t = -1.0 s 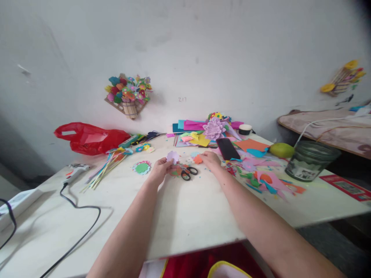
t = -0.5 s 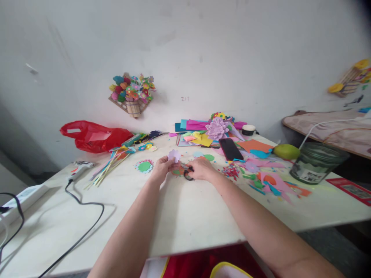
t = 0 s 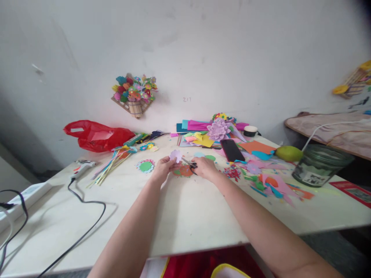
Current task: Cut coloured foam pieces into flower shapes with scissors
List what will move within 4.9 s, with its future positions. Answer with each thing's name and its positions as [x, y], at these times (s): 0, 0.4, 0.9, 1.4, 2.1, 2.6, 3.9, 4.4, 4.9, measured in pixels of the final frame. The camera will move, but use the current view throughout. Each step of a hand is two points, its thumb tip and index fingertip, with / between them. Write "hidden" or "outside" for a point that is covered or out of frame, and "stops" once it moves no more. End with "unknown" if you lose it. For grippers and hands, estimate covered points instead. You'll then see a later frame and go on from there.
black-handled scissors: [189, 164] [193, 159] [193, 155] [191, 156] [191, 163] stops
light purple foam flower: [176, 156] [180, 160] [184, 164] [182, 163] [174, 158] stops
left hand: [178, 158]/[178, 159] [182, 162]/[182, 164] [183, 162]/[184, 166] [182, 157]/[184, 160] [178, 156]/[177, 157] [176, 157]/[176, 156] stops
right hand: [195, 168]/[192, 164] [187, 159]/[189, 156] [188, 160]/[192, 154] [189, 162]/[190, 155] [184, 162]/[188, 166] [184, 164]/[188, 170] stops

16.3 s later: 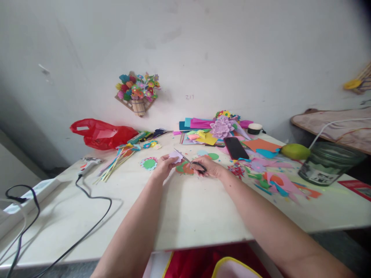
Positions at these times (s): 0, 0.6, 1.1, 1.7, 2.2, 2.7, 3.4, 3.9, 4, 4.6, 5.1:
light purple foam flower: [176, 157] [177, 158] [179, 158] [181, 159] [183, 163] [180, 161] [179, 164] [179, 164] [179, 164] [179, 161] [179, 161]
left hand: [179, 158]/[180, 156] [180, 159]/[181, 158] [180, 159]/[181, 159] [182, 160]/[182, 163] [185, 163]/[186, 166] [182, 158]/[181, 162] [182, 161]/[182, 163] [182, 162]/[181, 163] [182, 161]/[182, 163] [181, 158]/[181, 159] [181, 157]/[180, 159]
right hand: [191, 166]/[194, 171] [189, 166]/[194, 171] [191, 166]/[195, 170] [189, 164]/[193, 169] [189, 165]/[194, 171] [190, 163]/[194, 171] [191, 166]/[195, 172] [191, 166]/[196, 173] [191, 167]/[195, 173] [187, 163]/[190, 170] [186, 161]/[189, 169]

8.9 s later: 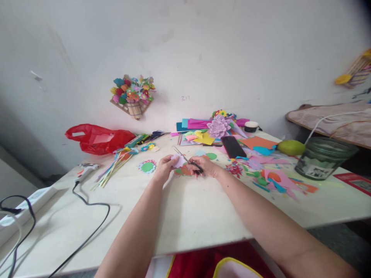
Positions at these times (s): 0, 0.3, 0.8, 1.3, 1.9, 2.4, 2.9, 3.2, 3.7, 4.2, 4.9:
light purple foam flower: [178, 161] [178, 161] [180, 162] [180, 161] [179, 161] [179, 160] [178, 160] [178, 160] [176, 160] [174, 160] [171, 159]

